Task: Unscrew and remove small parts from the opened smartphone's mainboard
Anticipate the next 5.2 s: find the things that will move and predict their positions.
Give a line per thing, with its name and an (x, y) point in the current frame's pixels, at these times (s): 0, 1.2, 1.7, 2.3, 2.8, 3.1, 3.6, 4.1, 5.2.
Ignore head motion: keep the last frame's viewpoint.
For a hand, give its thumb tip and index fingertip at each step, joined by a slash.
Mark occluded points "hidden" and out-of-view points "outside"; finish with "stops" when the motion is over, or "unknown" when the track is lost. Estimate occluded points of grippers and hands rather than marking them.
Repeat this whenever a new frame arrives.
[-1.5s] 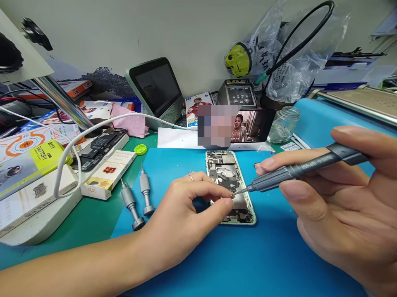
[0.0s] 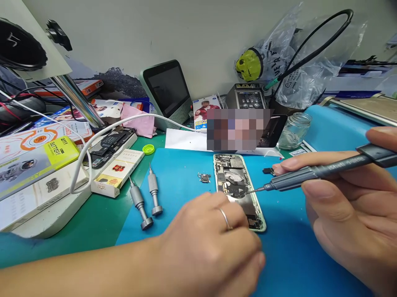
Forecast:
dark gray precision screwdriver: (323, 172) (249, 191) (244, 192) (234, 199) (243, 195) (244, 200) (241, 202) (238, 198) (231, 198)
left hand: (267, 248)/(255, 256) (276, 286)/(241, 288) (275, 289)/(240, 289) outside/(245, 288) (259, 270)/(238, 279) (258, 266)/(241, 276) (257, 265)/(238, 280) (255, 259)/(242, 283) outside/(246, 291)
right hand: (289, 182)/(348, 124) (245, 201)/(250, 168) (243, 203)/(247, 167) (233, 201)/(216, 178) (243, 203)/(234, 174) (243, 203)/(232, 182) (245, 205)/(232, 187) (246, 197)/(229, 180) (237, 200)/(223, 177)

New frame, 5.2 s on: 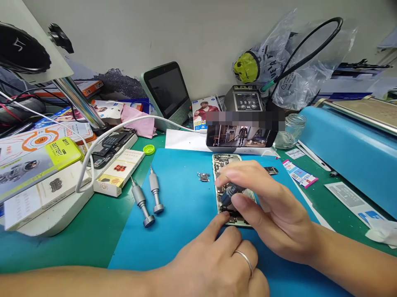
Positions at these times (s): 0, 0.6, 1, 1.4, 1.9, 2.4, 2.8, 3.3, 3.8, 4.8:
dark gray precision screwdriver: (228, 195) (233, 194) (235, 195) (235, 195) (235, 195) (235, 195) (238, 196) (240, 195) (258, 164) (247, 185)
left hand: outside/(243, 282) (257, 264)/(236, 276) (254, 252)/(239, 271) (253, 252)/(241, 274) (253, 251)/(239, 272) (252, 250)/(241, 269) (255, 261)/(236, 270) (255, 259)/(239, 270) (277, 279)/(241, 285) (277, 286)/(241, 282)
right hand: (234, 197)/(220, 176) (232, 201)/(224, 181) (233, 203)/(228, 182) (233, 203)/(227, 179) (233, 204)/(229, 180) (232, 204)/(227, 181) (236, 206)/(237, 181) (236, 206)/(238, 178) (249, 172)/(263, 135) (241, 192)/(239, 162)

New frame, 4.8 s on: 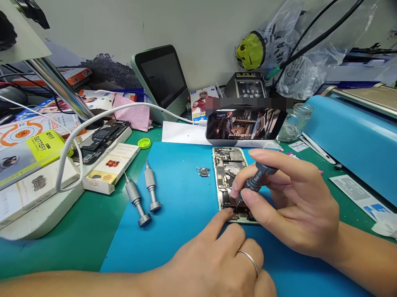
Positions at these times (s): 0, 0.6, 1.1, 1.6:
dark gray precision screwdriver: (255, 181) (259, 198) (259, 193) (259, 185)
left hand: (283, 285)/(245, 282) (258, 256)/(244, 282) (263, 257)/(243, 279) (269, 263)/(245, 281)
right hand: (246, 188)/(249, 155) (244, 199)/(247, 174) (248, 197)/(251, 168) (244, 194)/(251, 160)

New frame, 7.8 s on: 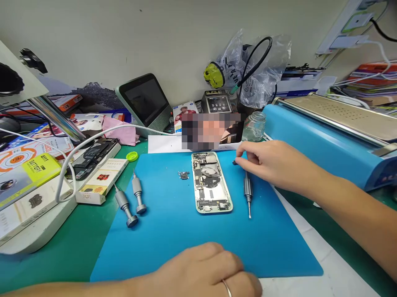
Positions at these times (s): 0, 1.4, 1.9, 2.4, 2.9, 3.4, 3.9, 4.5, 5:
small black phone module: (236, 162) (239, 163) (229, 166) (216, 200) (220, 200) (218, 202) (218, 202) (221, 204) (221, 203)
left hand: outside (239, 259)/(232, 260) (237, 251)/(226, 256) (222, 245)/(219, 209) (229, 249)/(218, 202) (231, 244)/(217, 205) (230, 242)/(218, 204) stops
right hand: (237, 159)/(240, 162) (239, 163)/(241, 164) (229, 170)/(226, 168) (220, 205)/(218, 204) (220, 208)/(217, 205) (222, 203)/(220, 206) (223, 203)/(219, 205) (224, 196)/(224, 205) (222, 200)/(223, 205)

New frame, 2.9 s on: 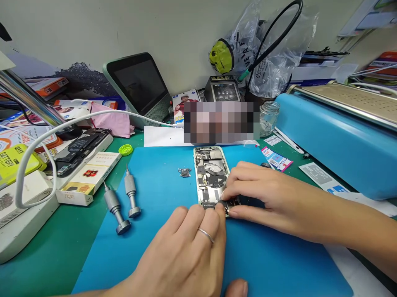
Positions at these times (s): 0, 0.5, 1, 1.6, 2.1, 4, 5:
left hand: (241, 264)/(226, 206) (247, 262)/(225, 209) (244, 258)/(225, 208) (240, 259)/(226, 202) (242, 258)/(226, 204) (236, 256)/(218, 246) (224, 253)/(217, 247)
right hand: (229, 214)/(224, 209) (232, 207)/(228, 209) (233, 208)/(227, 209) (233, 198)/(232, 208) (232, 203)/(231, 208) (175, 197)/(165, 195) (146, 185)/(144, 196)

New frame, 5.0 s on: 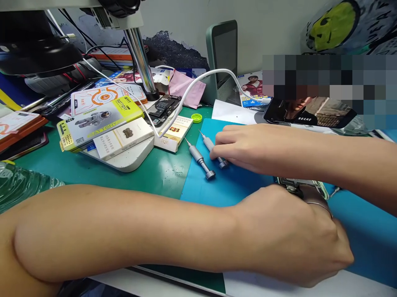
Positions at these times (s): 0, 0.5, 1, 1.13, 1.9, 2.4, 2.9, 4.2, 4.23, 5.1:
silver precision screwdriver: (210, 147) (212, 146) hidden outside (342, 201) (362, 162) (346, 159) outside outside (395, 137)
left hand: (323, 231)/(298, 226) (328, 234)/(302, 222) (348, 257)/(319, 214) (348, 255)/(327, 210) (338, 250)/(319, 206) (327, 252)/(320, 207) (333, 255)/(322, 208) (344, 249)/(325, 203) (343, 248)/(325, 203) (337, 248)/(321, 200)
right hand: (229, 153)/(224, 163) (224, 154)/(221, 162) outside outside (331, 192)/(313, 197) (340, 157)/(329, 166) (333, 156)/(321, 162) (382, 132)/(355, 149) (379, 133)/(353, 147) (369, 142)/(377, 107)

